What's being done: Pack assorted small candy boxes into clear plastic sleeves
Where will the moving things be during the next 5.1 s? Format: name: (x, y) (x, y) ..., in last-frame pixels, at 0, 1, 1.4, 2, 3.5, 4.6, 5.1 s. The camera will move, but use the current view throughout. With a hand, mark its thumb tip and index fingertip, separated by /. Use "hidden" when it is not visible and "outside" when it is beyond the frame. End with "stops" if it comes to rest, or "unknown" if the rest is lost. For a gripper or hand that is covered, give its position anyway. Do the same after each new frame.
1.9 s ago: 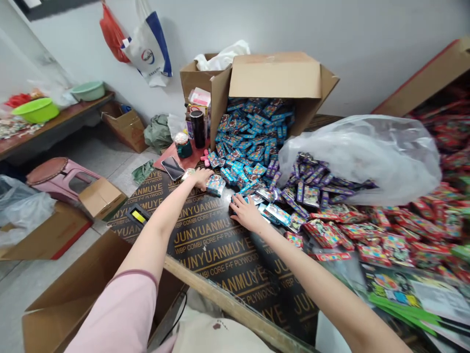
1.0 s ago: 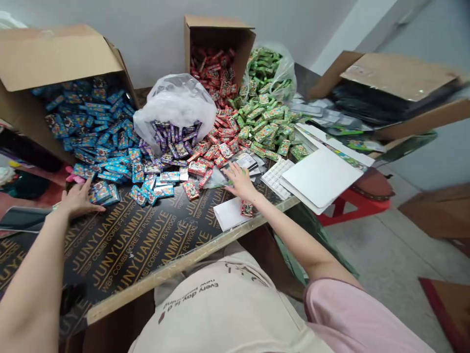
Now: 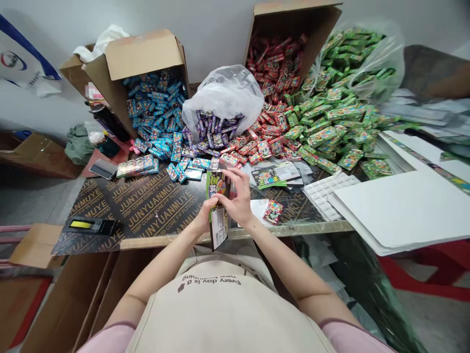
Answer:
clear plastic sleeve with green printed header: (218, 208) (213, 205) (210, 203) (206, 207) (213, 210) (208, 206) (184, 208)
left hand: (214, 192)/(230, 196) (207, 194)/(197, 207) (210, 202)/(199, 210) (198, 185)/(202, 183) (208, 201)/(206, 199) (197, 193)/(197, 195) (164, 211)/(158, 211)
right hand: (216, 191)/(220, 172) (212, 195)/(212, 190) (218, 187)/(212, 187) (215, 180)/(209, 181) (222, 200)/(216, 196) (216, 194)/(213, 184) (196, 180)/(197, 174)

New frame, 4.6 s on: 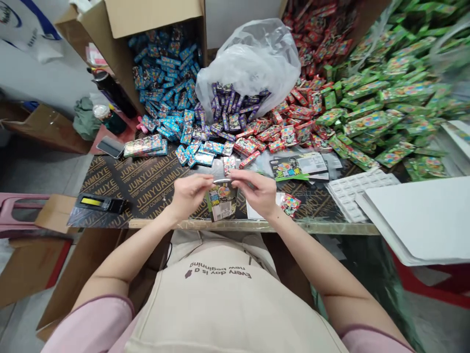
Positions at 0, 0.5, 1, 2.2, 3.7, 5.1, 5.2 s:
clear plastic sleeve with green printed header: (222, 199) (193, 194) (192, 193) (199, 193) (205, 192) stops
blue candy box: (213, 148) (212, 148) (205, 169) (236, 186) hidden hidden hidden
purple candy box: (228, 149) (228, 149) (228, 149) (228, 149) (229, 143) (236, 187) (236, 189)
left hand: (210, 182)/(210, 184) (171, 196)/(165, 195) (206, 169)/(206, 174) (215, 207)/(215, 179) (218, 207)/(217, 178) (213, 208)/(215, 176) (212, 206)/(212, 174)
right hand: (232, 185)/(229, 174) (206, 165)/(208, 159) (212, 178)/(212, 170) (233, 197)/(235, 176) (223, 151)/(224, 150) (237, 197)/(238, 177) (236, 200)/(238, 178)

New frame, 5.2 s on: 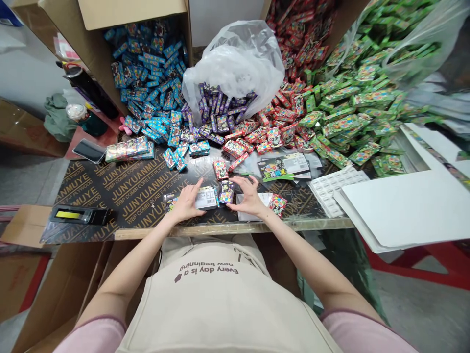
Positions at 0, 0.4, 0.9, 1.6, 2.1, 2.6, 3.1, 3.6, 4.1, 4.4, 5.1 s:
clear plastic sleeve with green printed header: (195, 199) (193, 199) (195, 200) (194, 200) (190, 204) (190, 204) (200, 199) (204, 199) stops
red candy box: (220, 169) (220, 169) (220, 169) (220, 169) (211, 182) (220, 205) (225, 196) (229, 198) (230, 195) (229, 192) (230, 196)
left hand: (203, 210)/(202, 178) (202, 212)/(204, 180) (201, 214)/(201, 180) (201, 210)/(200, 179) (211, 187)/(207, 182) (220, 191)/(214, 182) (207, 211)/(206, 178) (208, 212)/(206, 176) (207, 211)/(209, 176) (212, 209)/(205, 172) (212, 211)/(212, 174)
right hand: (227, 204)/(228, 181) (225, 211)/(223, 182) (224, 210)/(221, 182) (216, 192)/(216, 168) (207, 194)/(203, 163) (221, 214)/(218, 185) (226, 209)/(225, 183) (230, 212)/(226, 186) (233, 209)/(229, 182) (229, 206)/(227, 183) (228, 210)/(231, 190)

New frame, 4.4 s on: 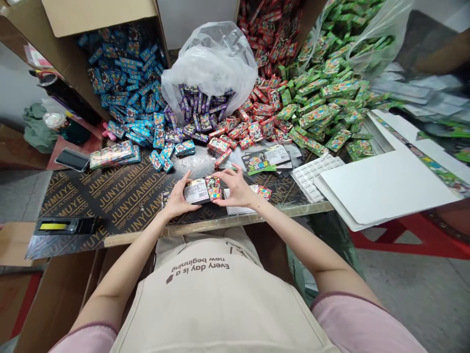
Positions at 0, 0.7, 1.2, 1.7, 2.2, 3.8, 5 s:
clear plastic sleeve with green printed header: (190, 193) (192, 194) (194, 186) (188, 196) (179, 200) (199, 182) (207, 198)
green candy box: hidden hidden (321, 144) (308, 131) (210, 183) hidden hidden
left hand: (200, 205)/(189, 171) (199, 207)/(197, 171) (204, 198)/(201, 174) (203, 201)/(196, 181) (214, 176)/(217, 181) (196, 174)/(192, 169) (200, 177)/(199, 178)
right hand: (215, 201)/(210, 178) (214, 205)/(216, 186) (208, 197)/(208, 175) (308, 141)/(308, 136) (210, 204)/(208, 178) (209, 152)/(203, 154) (208, 172)/(211, 173)

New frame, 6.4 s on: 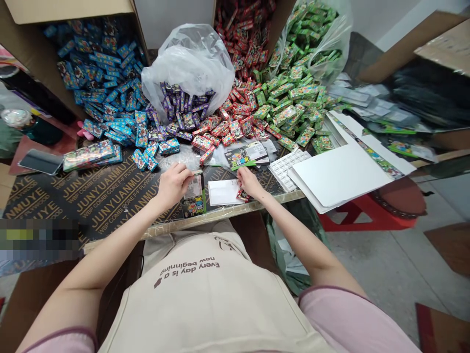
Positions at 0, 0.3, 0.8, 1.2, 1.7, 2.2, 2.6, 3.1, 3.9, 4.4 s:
clear plastic sleeve with green printed header: (194, 194) (192, 195) (193, 194) (192, 195) (191, 196) (193, 197) (190, 197) (191, 195) (185, 193) (182, 195)
left hand: (194, 175)/(193, 178) (192, 175)/(198, 173) (194, 174)/(197, 177) (192, 177)/(194, 175) (193, 177)/(192, 174) (187, 181)/(194, 180) (186, 184)/(187, 183) (191, 182)/(188, 168) (172, 176)/(169, 167) (178, 175)/(176, 176)
right hand: (241, 177)/(236, 178) (232, 176)/(231, 177) (236, 179)/(235, 180) (205, 158)/(210, 157) (196, 172)/(199, 163) (201, 167)/(200, 162) (181, 181)/(191, 178) (183, 172)/(189, 165) (187, 184)/(188, 171) (185, 174)/(191, 177)

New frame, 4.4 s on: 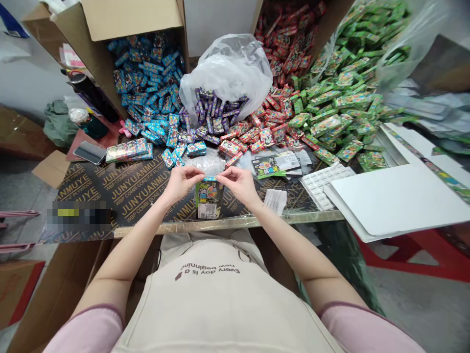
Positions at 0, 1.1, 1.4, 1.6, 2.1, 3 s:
clear plastic sleeve with green printed header: (209, 197) (213, 197) (230, 186) (254, 185) (244, 199) (245, 202)
white label sheet: (273, 202) (252, 202) (252, 202) (249, 206) (264, 204) (264, 204)
red candy box: hidden (284, 195) (283, 204) stops
left hand: (208, 177)/(205, 178) (211, 184)/(211, 184) (222, 174)/(222, 173) (250, 179)/(250, 179) (249, 188)/(248, 191) (247, 186)/(242, 190)
right hand: (215, 178)/(220, 180) (263, 205)/(256, 202) (261, 191)/(258, 186) (255, 188)/(255, 189) (261, 181)/(265, 183) (244, 184)/(248, 183)

